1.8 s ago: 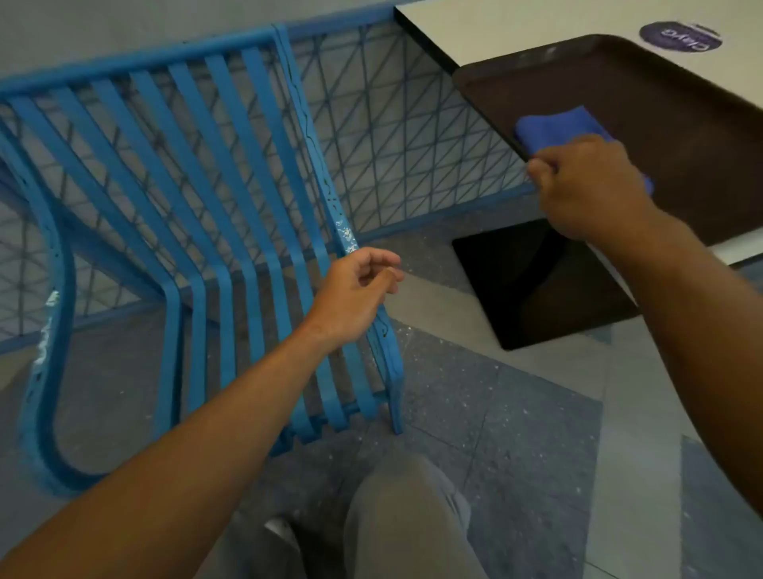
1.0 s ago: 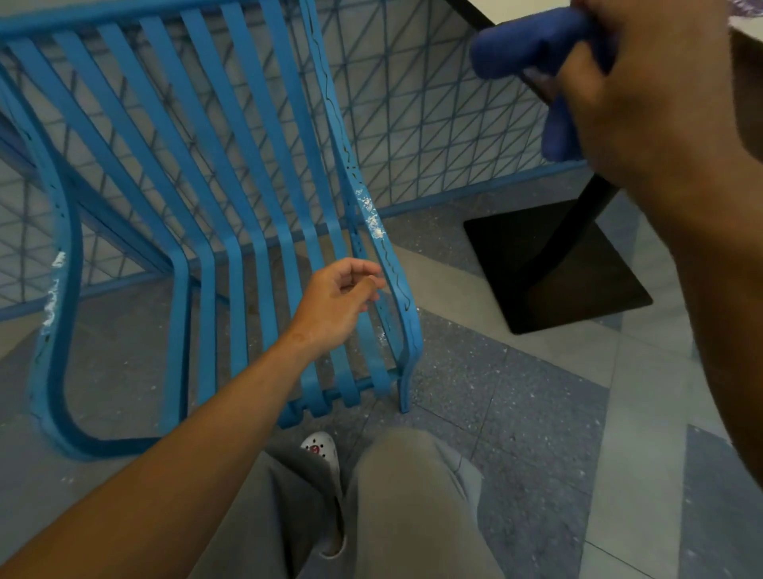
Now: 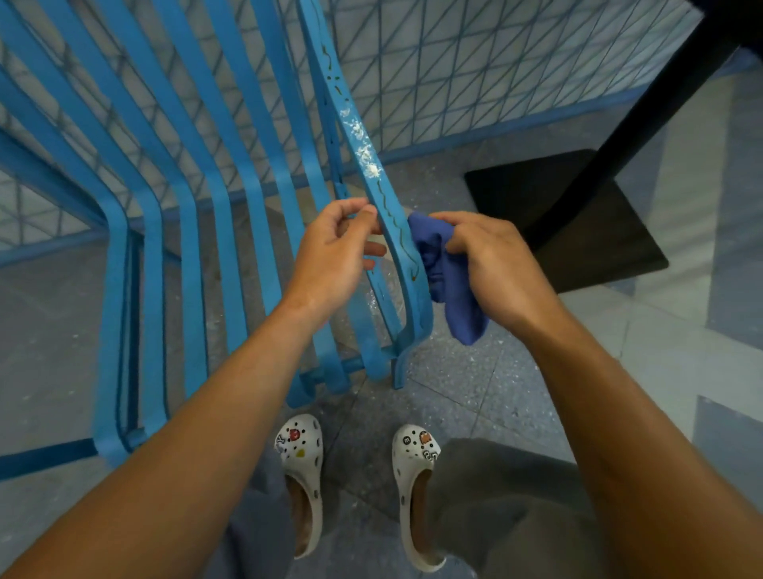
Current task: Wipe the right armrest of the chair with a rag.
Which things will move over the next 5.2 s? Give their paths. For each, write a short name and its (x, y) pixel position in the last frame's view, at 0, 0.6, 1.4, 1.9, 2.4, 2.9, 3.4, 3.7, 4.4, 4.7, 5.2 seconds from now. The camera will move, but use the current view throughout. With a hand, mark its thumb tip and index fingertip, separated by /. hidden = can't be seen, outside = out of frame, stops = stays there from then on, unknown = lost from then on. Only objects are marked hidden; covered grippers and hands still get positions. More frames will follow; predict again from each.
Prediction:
blue rag: (448, 272) (435, 266) (436, 282) (434, 233) (428, 222) (418, 209) (415, 199) (418, 203) (425, 251) (428, 251) (475, 324)
blue slatted metal chair: (219, 197) (223, 198) (220, 193) (214, 188) (214, 186) (207, 183) (211, 186) (211, 189) (211, 191) (213, 190) (219, 204)
left hand: (369, 206)/(373, 203) (378, 218)/(381, 217) (375, 220)/(382, 216) (375, 211)/(373, 198) (366, 208)/(363, 180) (356, 201)/(367, 182) (348, 188)/(369, 185) (350, 190)/(370, 185) (350, 189)/(370, 185) (354, 192)/(372, 185) (370, 220)/(378, 214)
right hand: (448, 237)/(425, 236) (410, 275)/(407, 263) (410, 283)/(412, 277) (405, 224)/(405, 213) (392, 206)/(387, 193) (384, 194)/(378, 182) (381, 186)/(371, 179) (381, 188)/(369, 177) (388, 190)/(367, 173) (393, 197)/(372, 179) (430, 313)/(418, 305)

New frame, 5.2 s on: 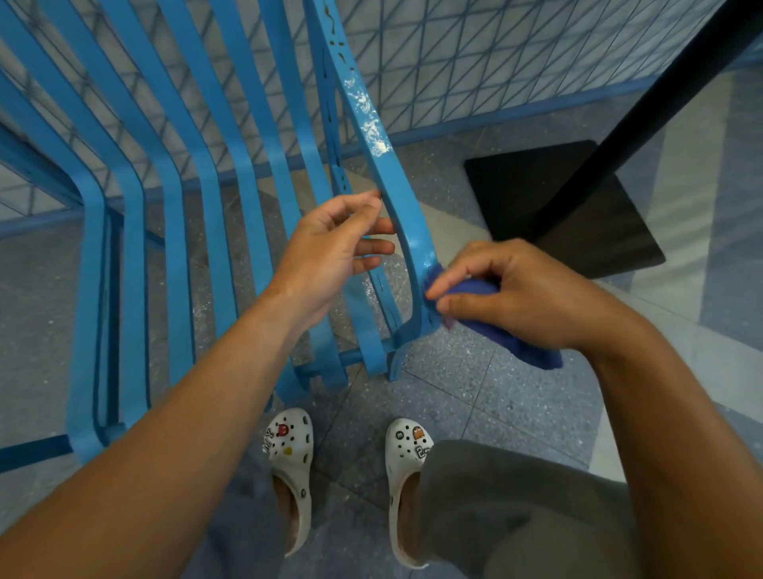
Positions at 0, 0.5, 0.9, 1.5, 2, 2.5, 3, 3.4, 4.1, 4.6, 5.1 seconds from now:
blue rag: (491, 320) (491, 343) (490, 354) (486, 352) (484, 343) (458, 276) (429, 193) (451, 198) (432, 210) (431, 178) (424, 163)
blue slatted metal chair: (209, 179) (212, 180) (215, 188) (215, 193) (212, 184) (206, 165) (202, 148) (198, 144) (193, 145) (191, 145) (188, 140)
left hand: (377, 203)/(385, 197) (412, 233)/(406, 244) (418, 241)/(410, 249) (427, 260)/(414, 263) (427, 254)/(419, 248) (392, 185)/(368, 160) (360, 157)/(357, 130) (349, 172)/(360, 129) (345, 175)/(352, 132) (342, 175)/(339, 124) (364, 165)/(373, 155)
right hand: (442, 307)/(429, 298) (434, 327)/(451, 318) (425, 330)/(452, 330) (424, 326)/(449, 330) (426, 316)/(451, 314) (418, 236)/(428, 228) (390, 182)/(382, 169) (416, 141)/(407, 134) (396, 145)/(388, 139) (410, 106)/(406, 104) (393, 96)/(390, 98)

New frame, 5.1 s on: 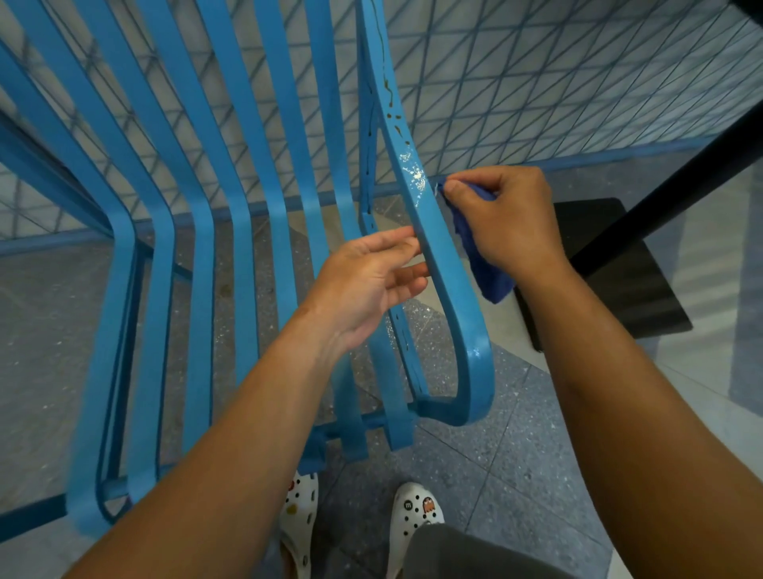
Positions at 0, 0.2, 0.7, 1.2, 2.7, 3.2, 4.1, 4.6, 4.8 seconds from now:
blue rag: (477, 245) (469, 270) (466, 259) (466, 253) (446, 218) (458, 221) (487, 350) (488, 363) (485, 385)
left hand: (417, 245)/(424, 233) (423, 243)/(427, 236) (431, 253)/(430, 252) (431, 249)/(433, 251) (429, 247)/(431, 251) (430, 249)/(431, 250) (434, 241)/(417, 213) (428, 254)/(420, 227) (410, 249)/(406, 233)
right hand: (452, 178)/(446, 177) (430, 219)/(425, 211) (415, 202)/(411, 197) (412, 196)/(409, 192) (397, 159)/(394, 157) (428, 156)/(422, 159) (471, 279)/(463, 265) (463, 290)/(449, 295) (452, 312)/(442, 322)

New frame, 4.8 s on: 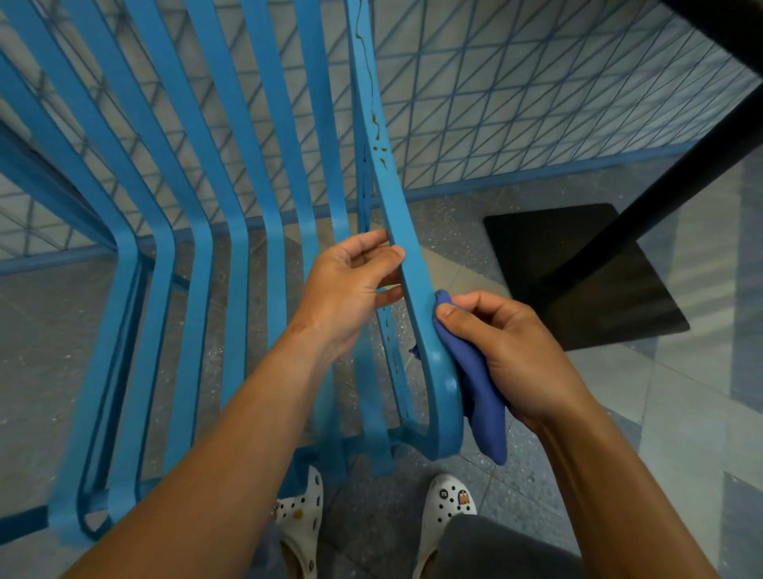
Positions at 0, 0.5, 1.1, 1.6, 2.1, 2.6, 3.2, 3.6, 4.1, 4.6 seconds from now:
blue rag: (475, 376) (468, 414) (416, 261) (420, 274) (418, 278) (412, 249) (406, 231) (399, 207) (406, 232) (413, 231)
blue slatted metal chair: (237, 227) (227, 238) (224, 234) (224, 235) (216, 231) stops
left hand: (402, 252)/(398, 237) (380, 254)/(379, 243) (369, 255)/(379, 241) (377, 253)/(377, 235) (378, 247)/(369, 220) (377, 247)/(368, 219) (375, 249)/(370, 224) stops
right hand: (442, 308)/(434, 319) (425, 363)/(413, 364) (376, 198)/(372, 196) (379, 215)/(375, 215) (383, 221)/(378, 220) (378, 192)/(374, 192) (371, 169)/(372, 173) (365, 144)/(367, 149) (374, 171)/(393, 178) (366, 190)/(387, 206)

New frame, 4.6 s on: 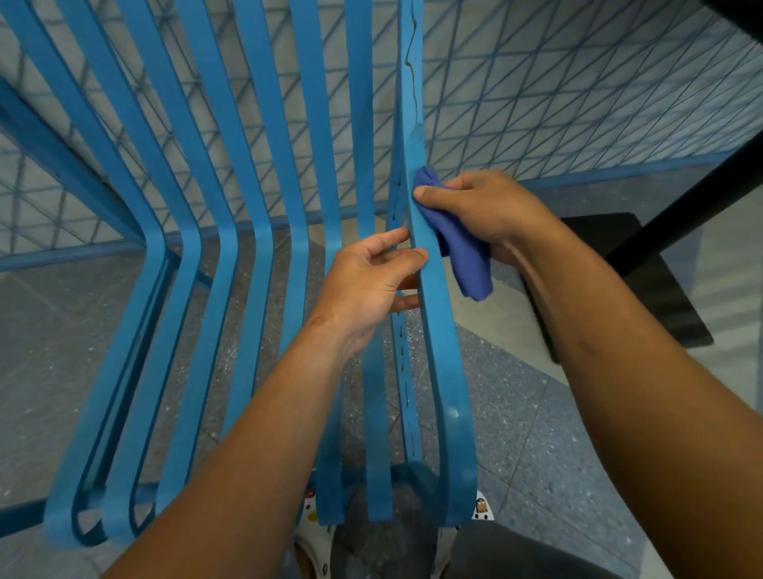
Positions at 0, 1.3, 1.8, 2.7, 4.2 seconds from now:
blue rag: (457, 236) (443, 225) (435, 147) (450, 220) (474, 380)
left hand: (425, 252)/(414, 231) (426, 249)/(417, 237) (428, 250)/(418, 239) (430, 241)/(423, 233) (433, 269)/(438, 250)
right hand: (411, 194)/(432, 210) (414, 169)/(431, 190) (405, 88)/(432, 110) (414, 166)/(432, 182) (449, 310)/(458, 331)

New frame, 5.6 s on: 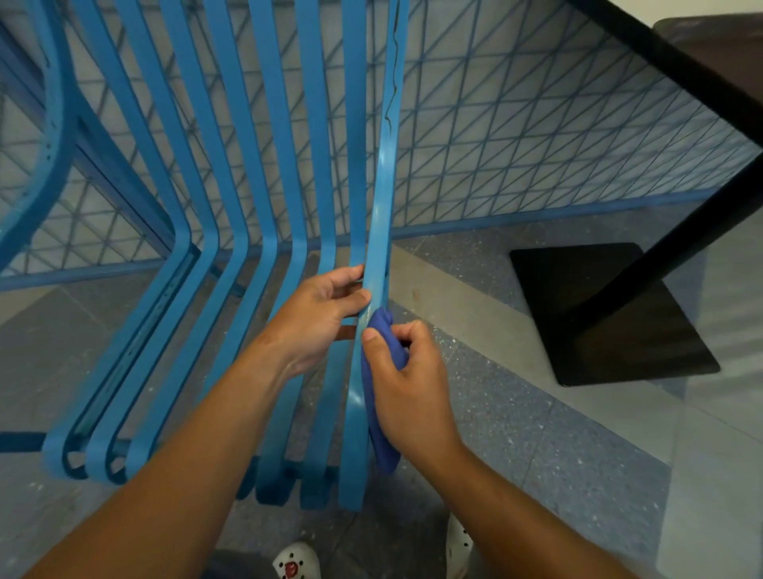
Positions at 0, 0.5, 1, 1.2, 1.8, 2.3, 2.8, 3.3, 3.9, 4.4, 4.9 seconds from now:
blue rag: (379, 388) (411, 274) (404, 178) (404, 198) (406, 176) (408, 158) (406, 210) (403, 207) (401, 165) (408, 127) (412, 193)
blue slatted metal chair: (268, 245) (267, 237) (272, 228) (274, 226) (273, 225) (270, 226) (269, 227) (266, 225) (265, 225) (269, 221) (270, 222)
left hand: (371, 294)/(384, 274) (373, 260)/(379, 244) (374, 258)/(376, 236) (382, 257)/(381, 229) (383, 250)/(381, 226) stops
right hand: (371, 330)/(379, 344) (400, 230)/(395, 221) (381, 131)/(381, 134) (383, 153)/(382, 155) (387, 137)/(390, 136) (382, 116)/(387, 120) (382, 173)/(382, 174) (384, 165)/(384, 162) (388, 123)/(391, 121) (393, 76)/(408, 80) (393, 148)/(405, 162)

